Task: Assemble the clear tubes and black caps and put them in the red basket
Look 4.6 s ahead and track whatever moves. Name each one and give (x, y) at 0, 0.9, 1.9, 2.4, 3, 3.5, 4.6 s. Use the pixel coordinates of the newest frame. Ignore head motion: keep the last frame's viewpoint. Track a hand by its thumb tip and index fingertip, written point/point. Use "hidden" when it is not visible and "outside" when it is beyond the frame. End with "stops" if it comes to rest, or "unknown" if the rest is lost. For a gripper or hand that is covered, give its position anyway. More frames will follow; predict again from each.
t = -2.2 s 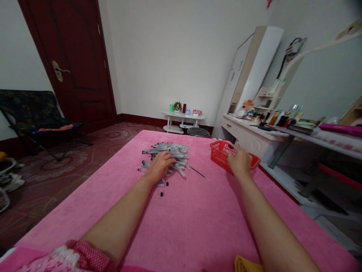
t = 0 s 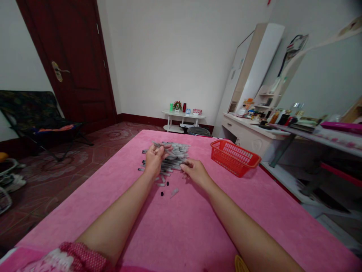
clear pen tube: (163, 147) (173, 158) (171, 157) (172, 157) (169, 157) (174, 160) (175, 155)
left hand: (165, 146)/(163, 146) (172, 152)/(170, 152) (174, 153)/(171, 154) (173, 152)/(170, 153) (169, 151)/(166, 154) (171, 151)/(169, 153) (177, 152)/(176, 153)
right hand: (179, 165)/(181, 169) (182, 161)/(185, 169) (184, 169)/(185, 169) (183, 162)/(182, 171) (184, 172)/(185, 171) (179, 169)/(183, 173) (190, 164)/(192, 162)

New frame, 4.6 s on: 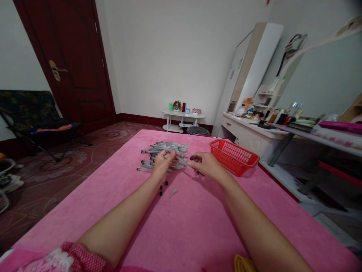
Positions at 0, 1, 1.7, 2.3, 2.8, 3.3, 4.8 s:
black ink refill: (188, 159) (193, 170) (193, 170) hidden hidden hidden hidden
left hand: (176, 151)/(175, 153) (169, 162)/(172, 157) (151, 147)/(152, 149) (164, 148)/(165, 148) (181, 165)/(184, 162) (179, 165)/(176, 171) (178, 165)/(176, 169)
right hand: (189, 164)/(191, 162) (216, 153)/(216, 152) (195, 164)/(194, 165) (186, 159)/(187, 165) (183, 163)/(185, 170) (184, 168)/(183, 170) (182, 164)/(184, 172)

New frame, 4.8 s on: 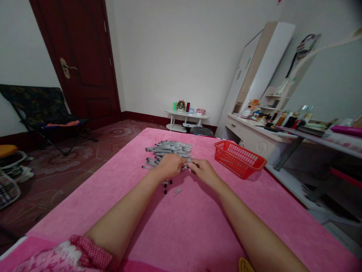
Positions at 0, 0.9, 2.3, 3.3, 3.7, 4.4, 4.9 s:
clear pen tube: (186, 164) (170, 157) (178, 156) (177, 155) (173, 153) (178, 158) (171, 152)
clear pen lid: hidden (187, 173) (178, 184) stops
small black cap: hidden hidden hidden hidden (190, 166) (183, 186) (183, 186)
black ink refill: hidden hidden hidden hidden hidden (188, 165) (202, 161)
left hand: (183, 164)/(181, 168) (173, 145)/(173, 147) (177, 149)/(173, 149) (177, 150)/(174, 150) (172, 147)/(169, 149) (174, 148)/(172, 150) (169, 146)/(167, 148)
right hand: (188, 164)/(189, 171) (186, 175)/(185, 174) (189, 161)/(191, 165) (189, 165)/(189, 166) (189, 168)/(192, 167) (185, 172)/(189, 175) (215, 170)/(212, 171)

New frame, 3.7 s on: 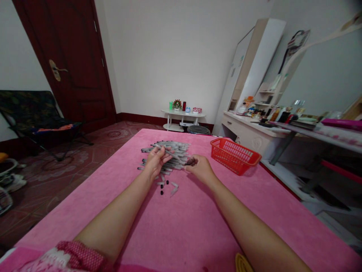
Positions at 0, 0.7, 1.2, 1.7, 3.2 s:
small black cap: (186, 165) (180, 186) stops
black ink refill: hidden (184, 165) (198, 160) (227, 149) (192, 173)
left hand: (166, 147)/(164, 149) (169, 148)/(167, 150) (164, 146)/(162, 149) (166, 148)/(165, 150) (166, 161)/(170, 155)
right hand: (185, 167)/(187, 166) (180, 172)/(185, 175) (210, 168)/(208, 169) (231, 153)/(231, 152) (223, 150)/(223, 148)

